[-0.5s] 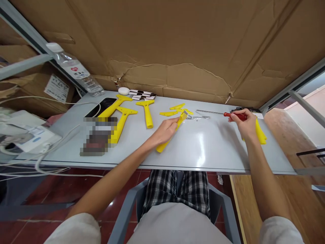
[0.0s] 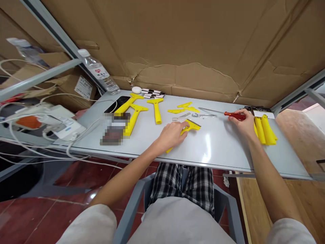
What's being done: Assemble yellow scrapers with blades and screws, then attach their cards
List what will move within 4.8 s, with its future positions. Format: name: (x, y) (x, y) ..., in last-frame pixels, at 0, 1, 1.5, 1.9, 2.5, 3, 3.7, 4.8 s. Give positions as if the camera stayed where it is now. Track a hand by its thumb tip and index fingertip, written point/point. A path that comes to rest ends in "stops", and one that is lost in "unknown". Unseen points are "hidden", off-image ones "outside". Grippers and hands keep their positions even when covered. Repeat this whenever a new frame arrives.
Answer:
yellow scraper: (183, 132) (199, 138) stops
red-handled screwdriver: (226, 114) (220, 116) (219, 116) (218, 118) (221, 117) stops
left hand: (185, 132)/(188, 127) (193, 130)/(194, 128) (189, 132)/(192, 127) (171, 132)/(173, 124) stops
right hand: (229, 117)/(234, 114) (225, 120)/(226, 119) (226, 122)/(225, 118) (224, 122)/(222, 119) (226, 121)/(222, 120) (226, 122)/(223, 119) (224, 121)/(222, 122) (206, 119)/(203, 120)

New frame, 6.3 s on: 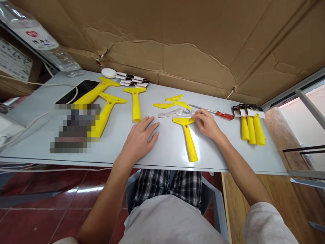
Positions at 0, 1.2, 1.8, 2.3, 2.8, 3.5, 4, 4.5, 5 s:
yellow scraper: (189, 139) (189, 140) (184, 141) (181, 139) stops
left hand: (157, 132)/(159, 124) (157, 133)/(159, 124) (157, 132)/(159, 124) (157, 132)/(159, 124) (157, 133)/(159, 124) (158, 133)/(159, 124) (158, 133)/(160, 124) (162, 132)/(162, 124) (188, 132)/(184, 121)
right hand: (198, 118)/(190, 120) (194, 124)/(188, 122) (189, 126)/(186, 120) (188, 125)/(185, 119) (195, 130)/(193, 119) (197, 134)/(198, 121) stops

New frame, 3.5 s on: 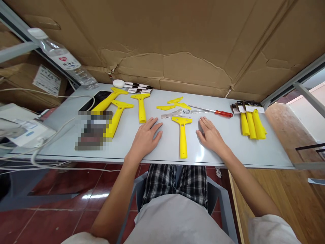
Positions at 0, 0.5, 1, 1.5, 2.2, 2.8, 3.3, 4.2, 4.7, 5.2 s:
yellow scraper: (183, 137) (183, 137) (183, 137) (184, 136) (180, 136) (177, 132) (177, 132) (174, 134) stops
small metal screw: hidden hidden hidden hidden hidden hidden hidden (184, 111) (178, 116) (180, 116)
left hand: (161, 131)/(163, 124) (162, 131)/(163, 124) (165, 131)/(165, 124) (189, 129)/(184, 120) (184, 129)/(186, 122) (184, 125)/(185, 116) (182, 124)/(182, 117) (180, 125)/(180, 118) stops
right hand: (197, 131)/(198, 120) (197, 131)/(198, 120) (197, 132)/(197, 120) (197, 131)/(198, 120) (198, 132)/(197, 121) (198, 132)/(196, 121) (195, 110)/(191, 109) (187, 111)/(184, 113) (181, 115)/(178, 119) (182, 116)/(180, 118)

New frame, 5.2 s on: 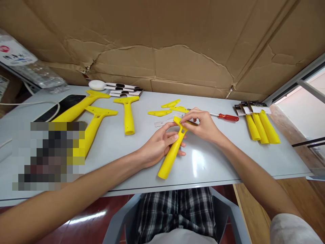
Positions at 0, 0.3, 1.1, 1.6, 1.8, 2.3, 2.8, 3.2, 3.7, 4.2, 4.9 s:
red-handled screwdriver: (220, 116) (220, 116) (222, 116) (230, 93) (223, 98) (219, 102) (207, 86) (205, 88) (196, 91) (204, 90) (206, 91)
small metal screw: (180, 123) (180, 123) (177, 120) (173, 119) stops
left hand: (181, 135)/(181, 126) (181, 135)/(181, 126) (179, 133)/(177, 124) (177, 132)/(175, 124) (176, 132)/(174, 123) (177, 132)/(175, 124) (177, 132)/(174, 125) stops
right hand: (183, 123)/(180, 125) (183, 123)/(179, 125) (225, 119)/(222, 117) (236, 89)/(250, 84) (229, 94)/(243, 88) (223, 97)/(238, 92) (208, 84)/(223, 59) (206, 82)/(219, 60) (206, 99)/(205, 28) (208, 87)/(214, 54) (211, 95)/(214, 53)

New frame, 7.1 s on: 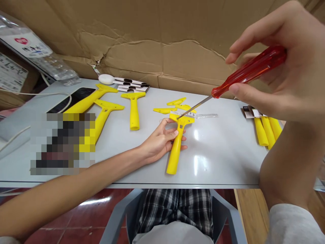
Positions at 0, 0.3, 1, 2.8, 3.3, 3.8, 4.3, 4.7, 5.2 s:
red-handled screwdriver: (216, 93) (216, 92) (216, 93) (215, 94) (214, 95) (213, 95) (211, 96) stops
right hand: (221, 99)/(224, 52) (220, 98)/(228, 56) (223, 89)/(232, 61) (223, 106)/(226, 58) unknown

